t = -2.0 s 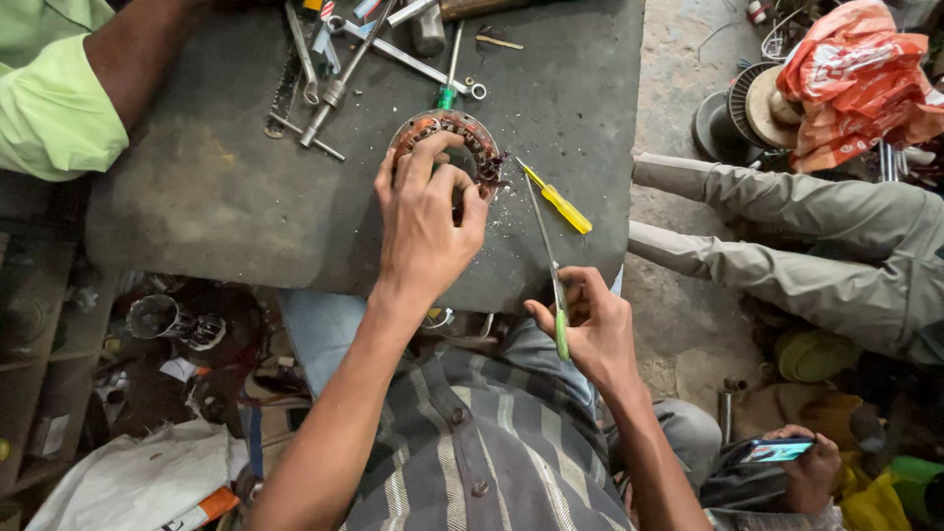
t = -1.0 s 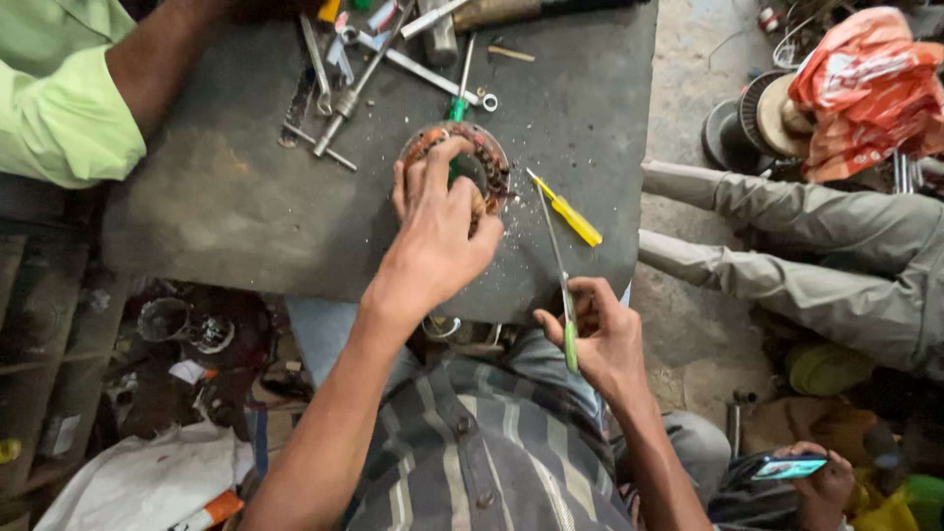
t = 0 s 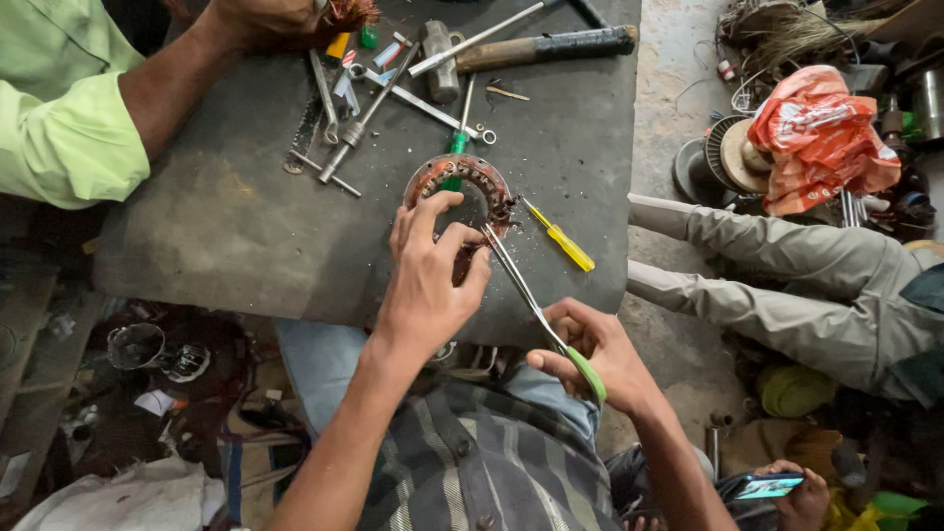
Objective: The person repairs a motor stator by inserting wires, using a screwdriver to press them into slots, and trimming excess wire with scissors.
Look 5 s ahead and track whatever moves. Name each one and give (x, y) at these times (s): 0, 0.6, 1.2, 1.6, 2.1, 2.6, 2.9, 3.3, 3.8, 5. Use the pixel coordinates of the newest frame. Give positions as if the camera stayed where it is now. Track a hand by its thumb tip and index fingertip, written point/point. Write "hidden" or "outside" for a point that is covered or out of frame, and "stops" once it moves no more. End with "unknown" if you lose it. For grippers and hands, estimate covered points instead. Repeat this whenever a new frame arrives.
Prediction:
green-handled scissors: (547, 327) (529, 307) (526, 299) (538, 323) (523, 302) (555, 327) (555, 337) (577, 295) (566, 331) (543, 345)
right hand: (529, 359)/(538, 332) (510, 344)/(532, 306) (514, 339)/(531, 297) (519, 357)/(537, 315) (505, 339)/(526, 297) (535, 366)/(551, 334) (536, 370)/(550, 333) (552, 327)/(566, 289) (544, 368)/(558, 328) (525, 382)/(540, 343)

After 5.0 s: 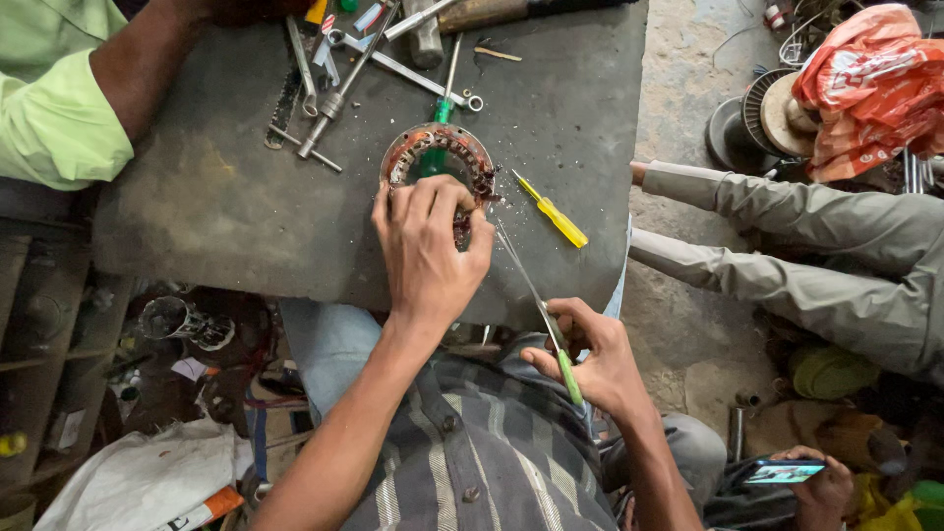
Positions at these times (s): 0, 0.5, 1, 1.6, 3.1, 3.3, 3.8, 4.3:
green-handled scissors: (546, 319) (542, 321) (538, 318) (530, 298) (573, 297) (572, 294) (569, 304) (555, 305)
left hand: (479, 215)/(466, 209) (471, 198)/(465, 200) (468, 221)/(460, 207) (476, 232)/(458, 213) (467, 213)/(458, 210) (487, 220)/(468, 208) (469, 153)/(460, 148) (484, 209)/(474, 210)
right hand: (525, 356)/(544, 316) (523, 360)/(540, 318) (523, 356)/(529, 319) (507, 331)/(519, 298) (544, 328)/(568, 295) (544, 329)/(566, 294) (543, 341)/(565, 305) (534, 344)/(552, 311)

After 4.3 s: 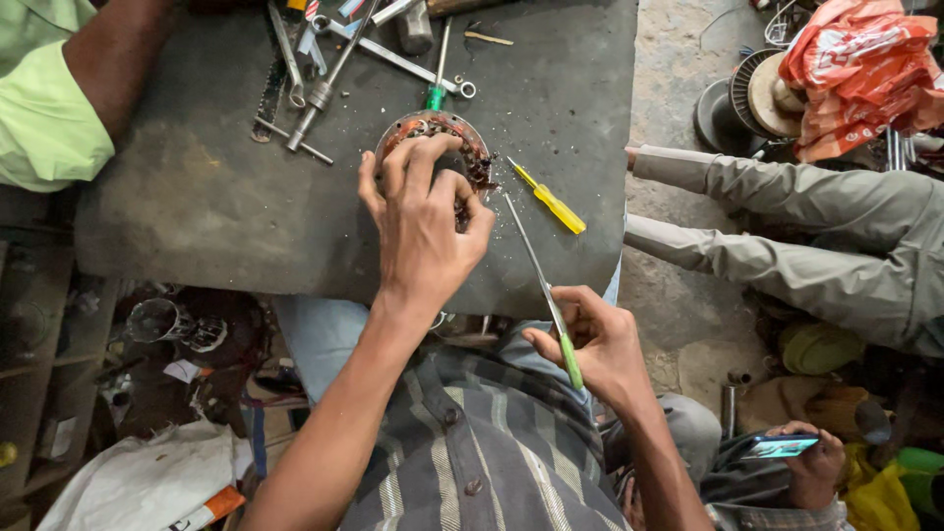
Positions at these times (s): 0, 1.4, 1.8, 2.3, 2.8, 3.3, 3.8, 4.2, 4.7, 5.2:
green-handled scissors: (549, 296) (531, 298) (521, 278) (513, 269) (526, 281) (532, 290) (571, 274) (551, 291) (532, 300) (532, 298)
left hand: (474, 201)/(463, 202) (464, 211)/(453, 209) (457, 208)/(448, 207) (460, 209)/(451, 204) (458, 216)/(449, 207) (453, 215)/(447, 204) (478, 222)/(454, 202) (453, 257)/(458, 208) (464, 230)/(442, 202) (464, 196)/(456, 196)
right hand: (529, 336)/(546, 303) (513, 335)/(528, 312) (499, 315)/(522, 289) (495, 308)/(514, 281) (509, 320)/(521, 297) (517, 327)/(535, 304) (544, 310)/(563, 279) (527, 330)/(548, 300) (512, 345)/(531, 307) (513, 345)/(534, 310)

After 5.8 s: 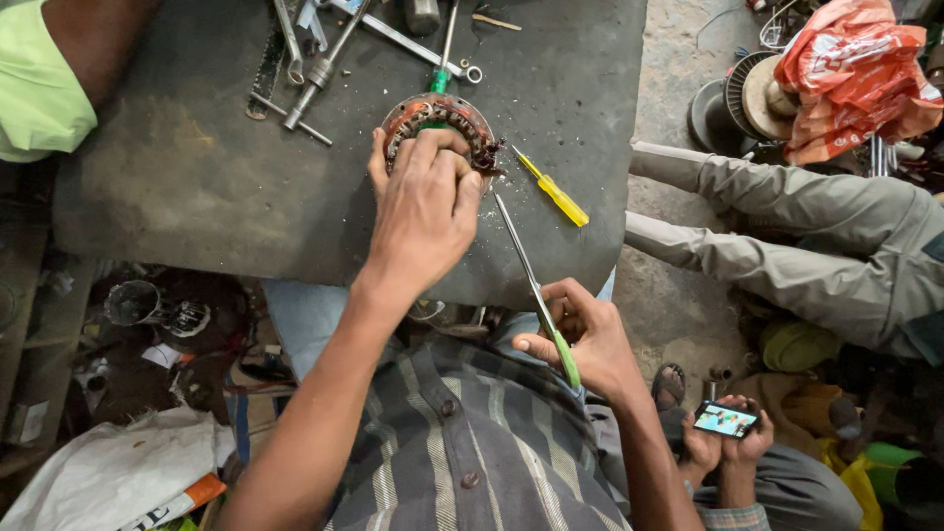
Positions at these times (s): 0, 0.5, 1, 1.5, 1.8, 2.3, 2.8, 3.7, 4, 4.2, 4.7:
green-handled scissors: (537, 295) (531, 295) (534, 296) (531, 285) (523, 265) (511, 251) (520, 261) (557, 277) (559, 278) (560, 281) (558, 289)
left hand: (472, 177)/(464, 185) (474, 202)/(461, 194) (477, 205)/(460, 193) (477, 207)/(463, 195) (472, 213)/(456, 194) (470, 217)/(454, 196) (473, 218)/(453, 192) (486, 188)/(470, 186) (486, 156)/(476, 152) (472, 142)/(461, 140) (492, 192)/(482, 182)
right hand: (515, 342)/(536, 305) (511, 343)/(532, 304) (518, 340)/(532, 305) (515, 334)/(534, 301) (499, 315)/(528, 282) (486, 298)/(520, 258) (499, 304)/(527, 272) (528, 321)/(556, 286) (529, 324)/(556, 286) stops

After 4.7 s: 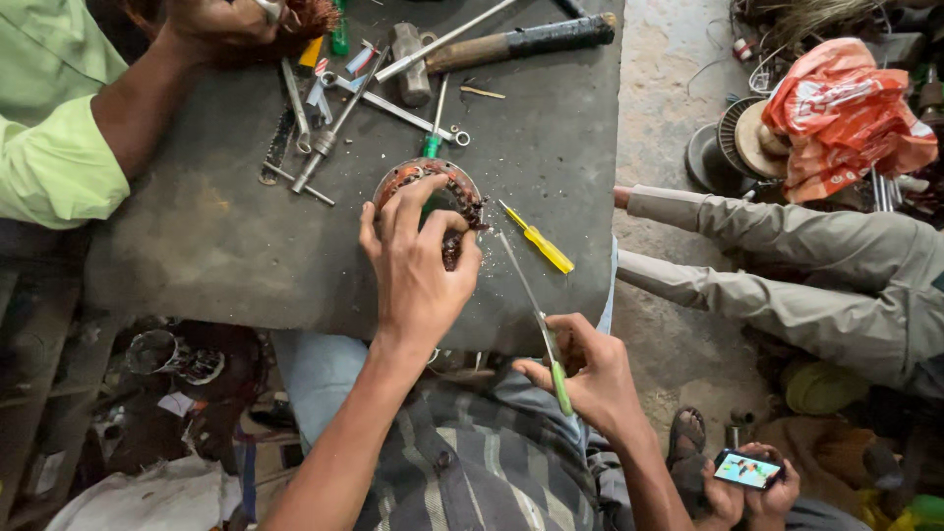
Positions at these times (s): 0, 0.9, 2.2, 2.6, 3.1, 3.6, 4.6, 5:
green-handled scissors: (543, 327) (550, 333) (524, 337) (514, 336) (514, 342) (521, 348) (505, 308) (515, 314)
left hand: (471, 239)/(461, 231) (445, 238)/(443, 241) (456, 254)/(450, 242) (464, 264)/(450, 248) (456, 268)/(442, 245) (451, 261)/(445, 249) (465, 269)/(448, 252) (464, 270)/(451, 251)
right hand: (518, 368)/(544, 330) (532, 376)/(551, 335) (506, 381)/(516, 345) (508, 384)/(505, 344) (502, 389)/(507, 331) (506, 392)/(518, 332) (480, 348)/(504, 301) (497, 351)/(527, 319)

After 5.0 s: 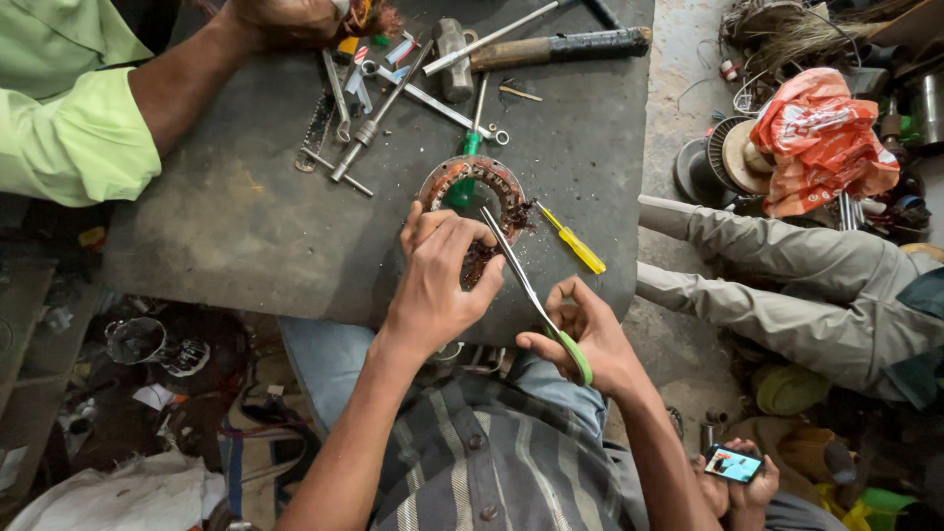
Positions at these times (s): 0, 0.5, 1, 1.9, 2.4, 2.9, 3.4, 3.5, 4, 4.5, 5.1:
green-handled scissors: (540, 308) (569, 324) (570, 331) (546, 333) (541, 332) (543, 324) (537, 330) (537, 327) (526, 293) (514, 277) (520, 290)
left hand: (500, 262)/(489, 244) (512, 260)/(495, 234) (510, 206)/(505, 204) (499, 245)/(480, 239) (494, 231)/(485, 229) (491, 237)/(484, 232) (493, 252)/(484, 242) (494, 252)/(483, 239) (489, 246)/(479, 233) (489, 250)/(478, 230) (491, 254)/(479, 233)
right hand: (523, 343)/(550, 313) (549, 359)/(576, 322) (548, 367)/(571, 331) (535, 372)/(543, 331) (531, 374)/(539, 333) (533, 369)/(542, 325) (526, 371)/(533, 330) (523, 367)/(531, 328) (509, 332)/(519, 287) (493, 318)/(509, 267) (502, 331)/(516, 285)

